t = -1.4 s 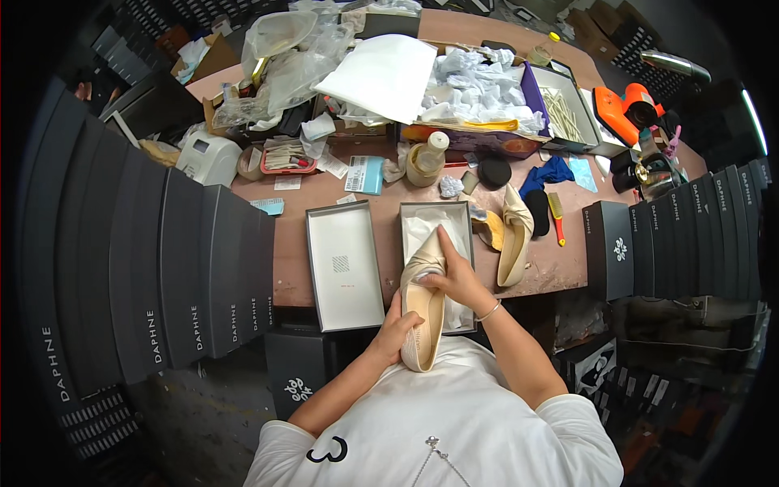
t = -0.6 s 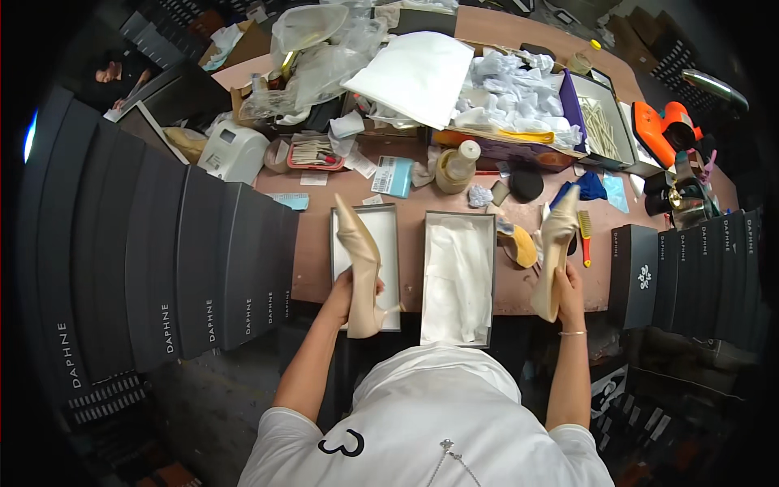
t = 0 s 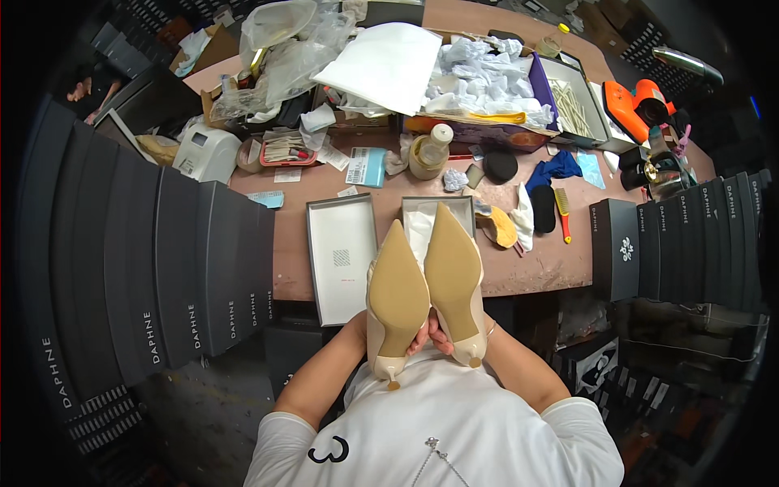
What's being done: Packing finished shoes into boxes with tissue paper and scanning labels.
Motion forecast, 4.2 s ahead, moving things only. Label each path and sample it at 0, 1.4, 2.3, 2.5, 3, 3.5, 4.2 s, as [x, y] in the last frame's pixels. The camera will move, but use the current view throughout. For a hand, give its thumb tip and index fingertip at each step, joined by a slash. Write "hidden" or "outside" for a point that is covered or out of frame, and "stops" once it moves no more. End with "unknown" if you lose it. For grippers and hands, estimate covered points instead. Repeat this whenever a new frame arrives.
beige pointed high-heel shoe: [396, 296] [400, 285] [369, 274] [375, 257] [371, 263] [322, 239] [322, 239]
beige pointed high-heel shoe: [454, 282] [457, 274] [436, 259] [431, 248] [417, 259] [504, 242] [509, 239]
white shoe dust bag: [420, 234] [420, 234] [420, 234] [420, 234] [420, 234] [465, 255] [462, 250]
left hand: [410, 317]/[419, 333] [412, 296]/[424, 324] [385, 274]/[397, 271] [370, 268]/[365, 248] [366, 273]/[360, 254] [415, 249]/[425, 228] [430, 313]/[424, 259]
right hand: [452, 306]/[432, 325] [450, 292]/[429, 312] [431, 280]/[419, 278] [444, 280]/[440, 255] [426, 296]/[435, 261] [512, 262]/[518, 245] [449, 253]/[438, 259]

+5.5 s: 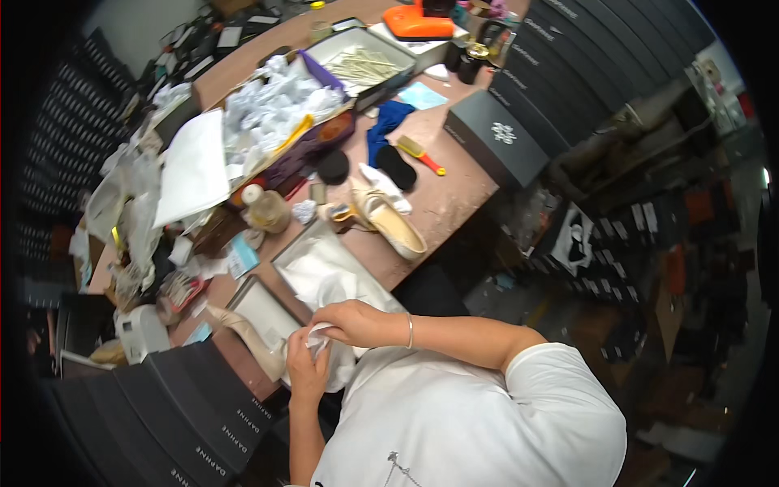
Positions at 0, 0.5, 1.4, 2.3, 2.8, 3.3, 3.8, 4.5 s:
beige pointed high-heel shoe: [252, 340] [252, 340] [252, 340] [252, 340] [252, 340] [252, 340] [252, 340] [255, 317]
beige pointed high-heel shoe: [387, 218] [386, 217] [350, 291] [415, 200] [394, 208] stops
white shoe dust bag: [332, 338] [265, 326] [276, 285] [413, 199] [396, 209] stops
white shoe dust bag: [316, 265] [316, 265] [316, 265] [316, 265] [294, 292] [249, 350] [243, 388] [233, 440]
left hand: [321, 346]/[314, 324] [250, 325]/[245, 321] [298, 287]/[294, 270] [365, 277]/[348, 249] [291, 273]/[292, 270] [296, 359]/[285, 351] [293, 393]/[279, 380] [256, 429]/[246, 421]
right hand: [328, 326]/[316, 317] [410, 264]/[402, 228] [423, 265]/[387, 283] [414, 228]/[407, 213] [358, 314]/[344, 277] [291, 292]/[292, 313] [276, 333]/[284, 347] [297, 359]/[280, 338]

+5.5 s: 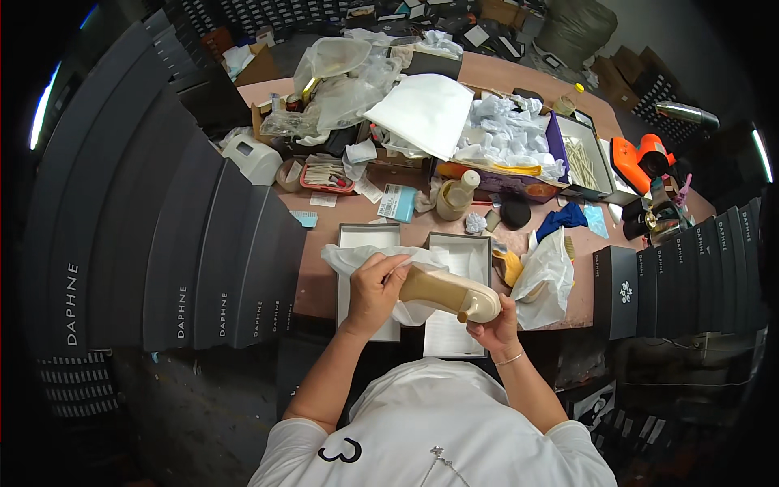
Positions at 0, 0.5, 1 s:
beige pointed high-heel shoe: [436, 290] [452, 257] [437, 292]
white shoe dust bag: [377, 264] [440, 257] [432, 285]
left hand: [405, 266]/[406, 256] [434, 320]/[448, 306] [345, 265]/[352, 259]
right hand: [504, 292]/[470, 294] [466, 287]/[456, 268] [446, 323]/[442, 298]

